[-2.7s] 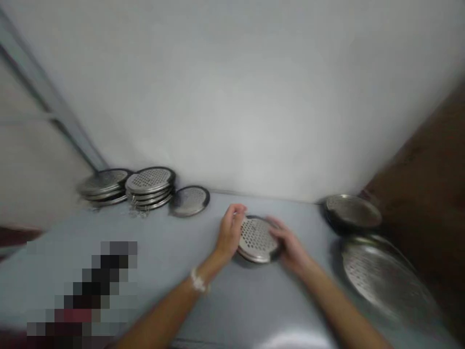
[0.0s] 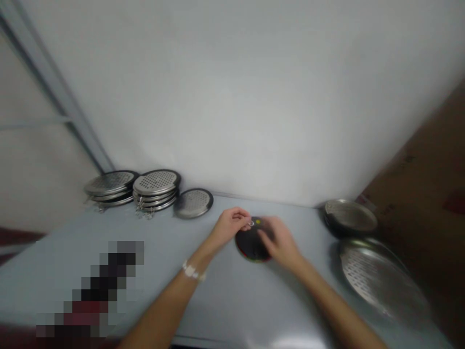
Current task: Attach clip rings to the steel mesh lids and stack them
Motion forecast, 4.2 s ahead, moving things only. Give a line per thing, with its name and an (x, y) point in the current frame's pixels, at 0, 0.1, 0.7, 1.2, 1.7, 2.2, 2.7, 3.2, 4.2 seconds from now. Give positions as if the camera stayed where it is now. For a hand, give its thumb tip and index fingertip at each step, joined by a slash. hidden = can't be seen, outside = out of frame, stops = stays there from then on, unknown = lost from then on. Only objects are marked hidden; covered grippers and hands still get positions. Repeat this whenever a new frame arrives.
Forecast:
small metal clip ring: (248, 225) (254, 225) (261, 229) (264, 230) (262, 233) (260, 230) (260, 229) (263, 233) (263, 233)
left hand: (252, 219)/(250, 219) (256, 221)/(253, 221) (265, 231)/(260, 232) (237, 224)/(238, 223) (233, 230)/(234, 228) (255, 230)/(258, 230) (260, 233)/(261, 228) (261, 236)/(264, 237) (260, 237)/(263, 239)
right hand: (261, 232)/(257, 221) (256, 232)/(253, 223) (262, 228)/(261, 235) (266, 226)/(270, 227) (264, 228)/(265, 224) (263, 231)/(261, 233) (263, 234)/(256, 232) (266, 233)/(261, 235) (264, 232)/(262, 239)

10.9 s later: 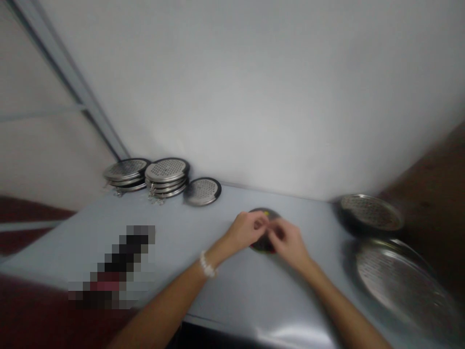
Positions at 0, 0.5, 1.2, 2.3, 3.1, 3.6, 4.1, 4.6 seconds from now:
steel mesh lid with black base: (265, 232) (266, 230) (262, 212) stops
left hand: (266, 228)/(271, 227) (263, 256)/(267, 234) (265, 228)/(267, 225) (262, 223)/(262, 228) (264, 203)/(268, 202) (263, 202)/(268, 198) stops

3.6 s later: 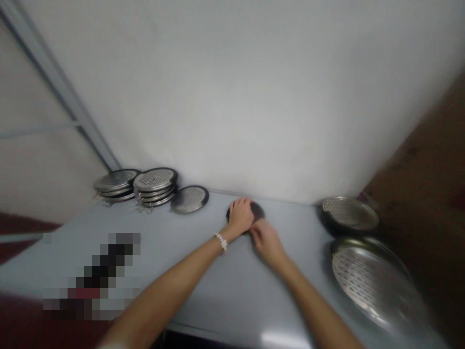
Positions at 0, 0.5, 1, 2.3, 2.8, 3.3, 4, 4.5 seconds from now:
steel mesh lid with black base: (246, 215) (247, 215) (247, 215) (246, 215) (245, 218) (248, 220) (191, 200) (192, 194)
left hand: (248, 208)/(253, 203) (247, 209)/(253, 203) (246, 210)/(252, 204) (250, 208)/(250, 202) (251, 215)/(253, 214) (244, 236)/(253, 225) (183, 206)/(183, 207) (192, 213)/(186, 209)
right hand: (253, 229)/(249, 232) (253, 229)/(249, 233) (253, 229)/(250, 234) (262, 227)/(258, 225) (258, 230)/(254, 227) (255, 231)/(249, 231) (257, 225)/(253, 221) (250, 232)/(245, 233)

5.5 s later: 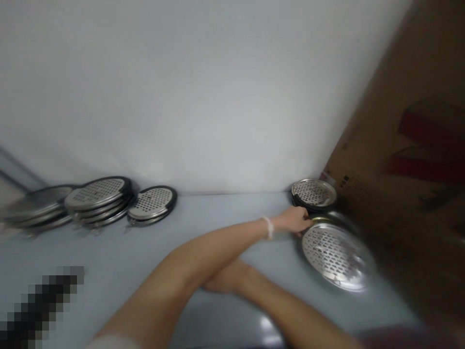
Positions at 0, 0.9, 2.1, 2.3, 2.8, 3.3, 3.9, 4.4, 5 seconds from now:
rimmed steel mesh lid: (336, 257) (215, 225) (179, 239) (183, 240) (183, 240) (183, 240) (183, 240) (183, 240) (180, 235)
perforated steel insert disc: (334, 255) (216, 221) (199, 233) (202, 237) (206, 234) (195, 225) stops
gold metal plate: (331, 221) (230, 209) (238, 218) (246, 217) (242, 216) (236, 219) (244, 231) (238, 234) (223, 245)
black round tray: hidden (240, 209) (258, 212) (266, 213) (262, 212) (255, 209) (269, 215) stops
left hand: (314, 224)/(309, 225) (226, 200)/(226, 201) (196, 235)/(195, 220) (201, 245)/(200, 223) (208, 237)/(207, 218) (193, 225)/(192, 215) (193, 224)/(192, 214) (197, 229)/(190, 213) (197, 230)/(191, 207)
right hand: (197, 274)/(183, 268) (192, 272)/(200, 273) (233, 227)/(235, 216) (238, 223)/(243, 212) (236, 222)/(237, 222) (238, 224)/(240, 218) (247, 222)/(258, 206) (251, 210)/(253, 215) (243, 220)/(236, 221)

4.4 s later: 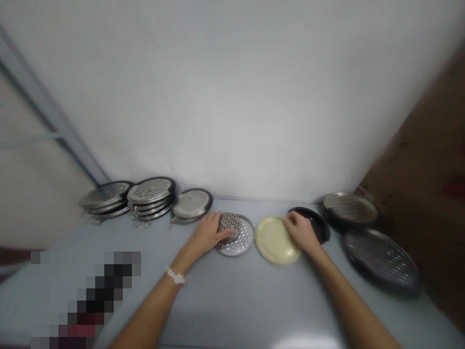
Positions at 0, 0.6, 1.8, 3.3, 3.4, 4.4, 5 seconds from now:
rimmed steel mesh lid: (235, 236) (228, 234) (222, 232) (222, 232) (222, 232) (223, 235) (226, 216)
perforated steel insert disc: (227, 228) (227, 228) (256, 247) (261, 257) (262, 257) (261, 252) (261, 252)
gold metal plate: (278, 240) (265, 250) (266, 257) (263, 258) (263, 258) (261, 255) (262, 251)
left hand: (233, 231)/(225, 215) (232, 231)/(226, 209) (257, 262)/(262, 233) (265, 274)/(267, 245) (265, 274)/(268, 245) (215, 224)/(216, 214) (221, 210)/(220, 197)
right hand: (284, 218)/(285, 223) (276, 227)/(269, 227) (274, 223)/(271, 225) (272, 232)/(264, 232) (272, 230)/(264, 232) (271, 231)/(267, 232) (275, 230)/(270, 231)

